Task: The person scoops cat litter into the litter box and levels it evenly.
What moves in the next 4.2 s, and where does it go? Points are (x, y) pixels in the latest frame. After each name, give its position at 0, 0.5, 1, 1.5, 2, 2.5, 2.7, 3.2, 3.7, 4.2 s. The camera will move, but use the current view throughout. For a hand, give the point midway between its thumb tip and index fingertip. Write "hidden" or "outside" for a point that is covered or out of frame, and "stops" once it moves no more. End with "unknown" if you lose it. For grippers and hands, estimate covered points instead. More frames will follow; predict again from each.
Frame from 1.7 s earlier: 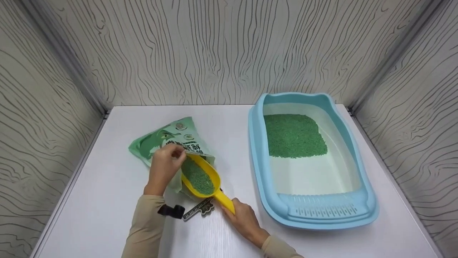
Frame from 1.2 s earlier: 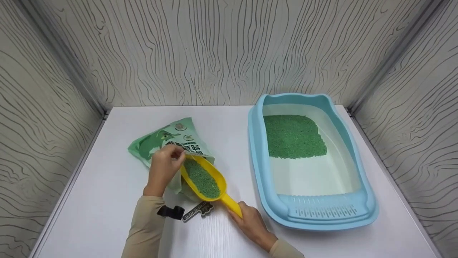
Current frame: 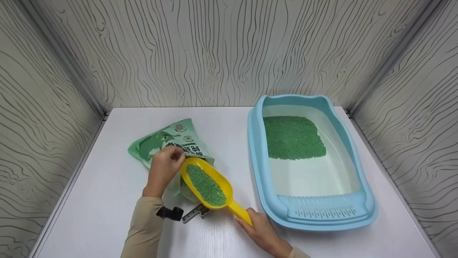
yellow plastic scoop: (215, 192) (215, 191) (221, 188) (228, 186) (236, 180) (249, 170) (255, 165) (268, 158) (280, 153) (293, 151)
right hand: (244, 223) (245, 225) (251, 223) (262, 217) (275, 211) (287, 201) (292, 197) (304, 192) (316, 188) (328, 186)

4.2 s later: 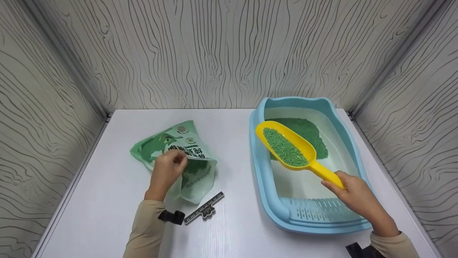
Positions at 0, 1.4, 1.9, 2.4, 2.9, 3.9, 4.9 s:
yellow plastic scoop: (296, 153) (305, 170) (300, 174) (295, 176) (291, 177) (299, 177) (320, 178)
right hand: (331, 189) (338, 201) (331, 202) (324, 201) (317, 198) (326, 197) (349, 197)

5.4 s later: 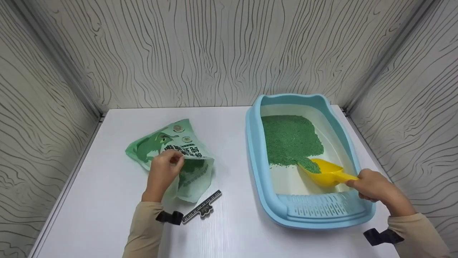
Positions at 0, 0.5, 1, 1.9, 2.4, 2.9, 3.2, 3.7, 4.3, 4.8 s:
yellow plastic scoop: (328, 174) (336, 173) (337, 175) (334, 176) (338, 173) (332, 174) (324, 176) (319, 173) (309, 163) (306, 153)
right hand: (356, 191) (363, 190) (364, 192) (363, 194) (369, 195) (362, 195) (355, 196) (350, 195) (337, 189) (336, 186)

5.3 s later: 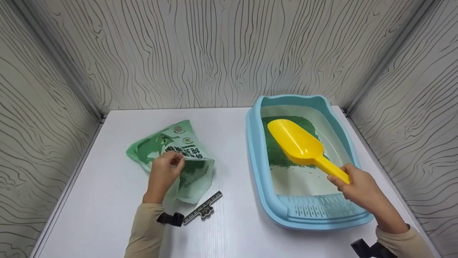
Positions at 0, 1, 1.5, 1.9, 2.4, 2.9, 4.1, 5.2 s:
yellow plastic scoop: (305, 150) (288, 151) (270, 159) (255, 167) (247, 174) (241, 174) (229, 178) (221, 174)
left hand: (189, 165) (189, 162) (191, 153) (199, 149) (200, 154) stops
right hand: (337, 184) (322, 184) (306, 189) (292, 194) (282, 196) (275, 197) (258, 198) (242, 193)

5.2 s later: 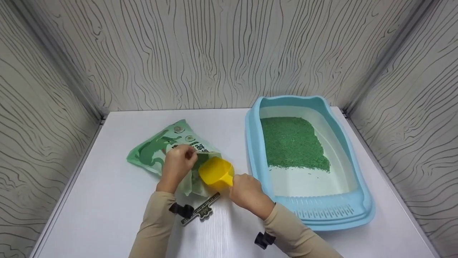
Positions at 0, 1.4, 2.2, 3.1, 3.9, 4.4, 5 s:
yellow plastic scoop: (220, 176) (207, 171) (210, 177) (210, 177) (213, 180) (215, 183) (219, 186)
right hand: (240, 195) (225, 197) (230, 206) (230, 206) (235, 210) (237, 216) (244, 220)

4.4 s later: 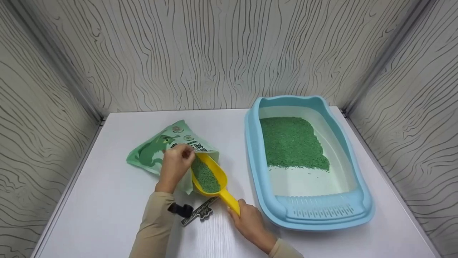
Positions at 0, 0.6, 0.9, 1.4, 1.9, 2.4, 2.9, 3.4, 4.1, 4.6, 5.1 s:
yellow plastic scoop: (215, 183) (219, 186) (221, 186) (225, 186) (230, 187) (237, 184) (243, 180) (252, 178) (264, 173) (275, 169) (285, 168)
right hand: (237, 216) (244, 220) (247, 220) (257, 222) (262, 222) (270, 220) (277, 215) (286, 213) (297, 209) (307, 206) (316, 206)

